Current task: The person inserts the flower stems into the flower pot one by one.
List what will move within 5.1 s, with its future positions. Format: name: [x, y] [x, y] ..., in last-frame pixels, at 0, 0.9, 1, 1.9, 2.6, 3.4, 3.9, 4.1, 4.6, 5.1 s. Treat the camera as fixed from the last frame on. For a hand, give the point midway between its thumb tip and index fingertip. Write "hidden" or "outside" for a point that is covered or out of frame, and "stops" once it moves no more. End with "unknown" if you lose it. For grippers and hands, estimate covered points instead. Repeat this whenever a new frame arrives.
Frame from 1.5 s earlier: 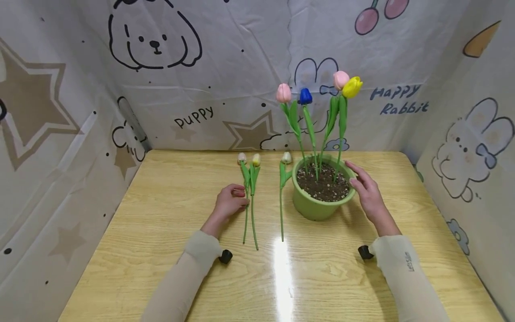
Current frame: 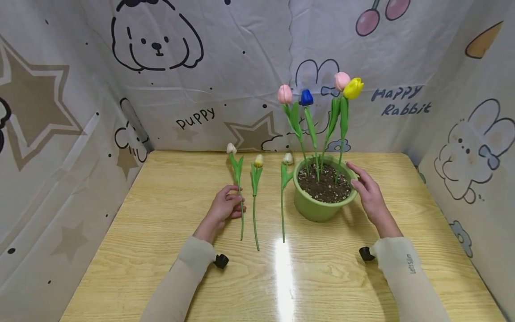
pinkish-white tulip: [238, 179] [240, 175] [240, 172] [246, 145] [265, 131] [291, 133] [301, 138] [304, 139] [305, 141] [313, 144]
left hand: [241, 192] [243, 191] [244, 188] [257, 167] [279, 147] [299, 151] [306, 155] [307, 156] [308, 158] [311, 161]

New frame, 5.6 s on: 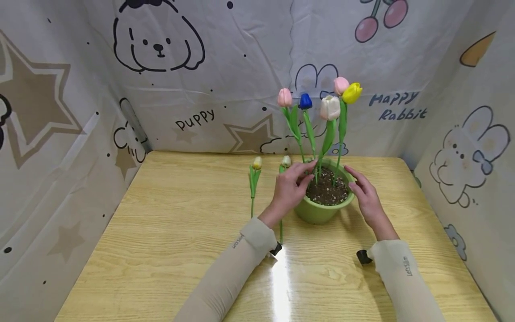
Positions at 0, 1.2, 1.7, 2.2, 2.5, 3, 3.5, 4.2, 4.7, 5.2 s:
pinkish-white tulip: [323, 150] [312, 148] [315, 151] [318, 153] [317, 153] [318, 154] [308, 146] [300, 146] stops
left hand: [313, 168] [309, 162] [309, 165] [310, 167] [309, 168] [309, 168] [305, 166] [289, 168] [263, 176] [247, 186]

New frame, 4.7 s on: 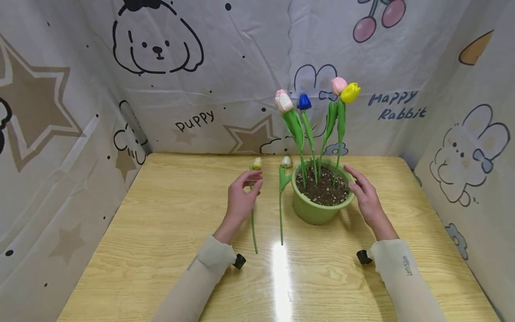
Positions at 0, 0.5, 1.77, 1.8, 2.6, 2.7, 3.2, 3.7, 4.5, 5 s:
pale yellow tulip: [253, 212] [253, 212] [253, 192] [253, 192] [251, 183] [252, 182] [256, 178] [261, 175] [271, 155] [291, 148]
left hand: [262, 176] [247, 187] [253, 201] [253, 201] [253, 196] [254, 195] [254, 192] [258, 187] [269, 170] [289, 162]

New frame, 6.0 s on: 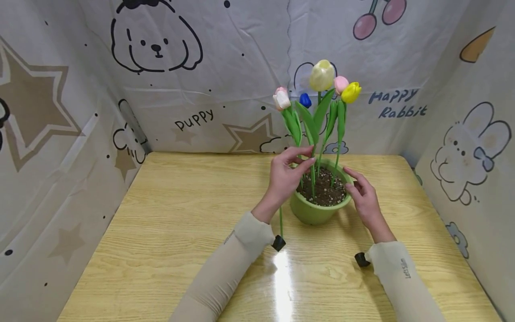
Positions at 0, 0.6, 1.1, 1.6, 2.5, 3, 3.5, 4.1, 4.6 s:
pale yellow tulip: [315, 142] [321, 143] [322, 143] [323, 146] [320, 150] [316, 152] [318, 155] [320, 158] [322, 161]
left hand: [313, 155] [316, 156] [318, 154] [318, 156] [316, 162] [314, 164] [314, 167] [315, 170] [315, 175]

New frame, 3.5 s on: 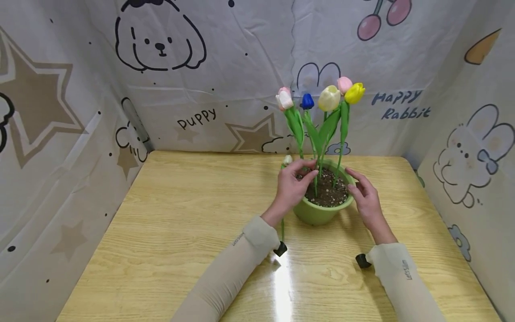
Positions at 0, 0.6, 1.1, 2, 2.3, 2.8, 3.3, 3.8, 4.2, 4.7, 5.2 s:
white tulip: [285, 166] [285, 166] [285, 166] [285, 166] [285, 166] [285, 166] [285, 166] [285, 166] [285, 166] [284, 188] [283, 189]
left hand: [316, 167] [317, 171] [317, 175] [317, 173] [311, 172] [296, 176] [279, 179] [277, 190] [279, 195] [283, 198] [282, 199]

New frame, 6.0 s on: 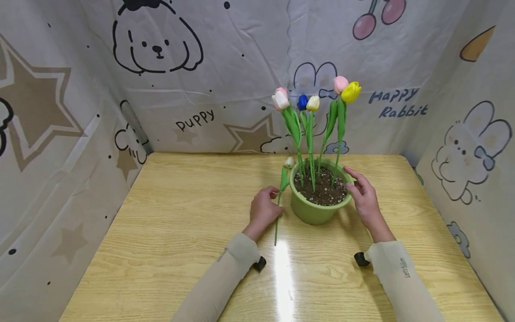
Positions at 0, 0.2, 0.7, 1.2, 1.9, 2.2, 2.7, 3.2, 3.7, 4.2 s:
white tulip: [282, 189] [278, 190] [276, 189] [276, 187] [250, 171] [239, 160] [244, 157] [239, 152] [242, 148] [253, 143]
green flower pot: [320, 193] [320, 193] [320, 193] [320, 193] [319, 193] [314, 193] [313, 192] [308, 193] stops
left hand: [280, 200] [277, 199] [271, 198] [267, 195] [247, 188] [241, 182] [247, 180] [248, 175] [252, 169] [262, 163]
right hand: [344, 174] [343, 174] [343, 174] [344, 174] [343, 175] [339, 178] [337, 183] [330, 189] stops

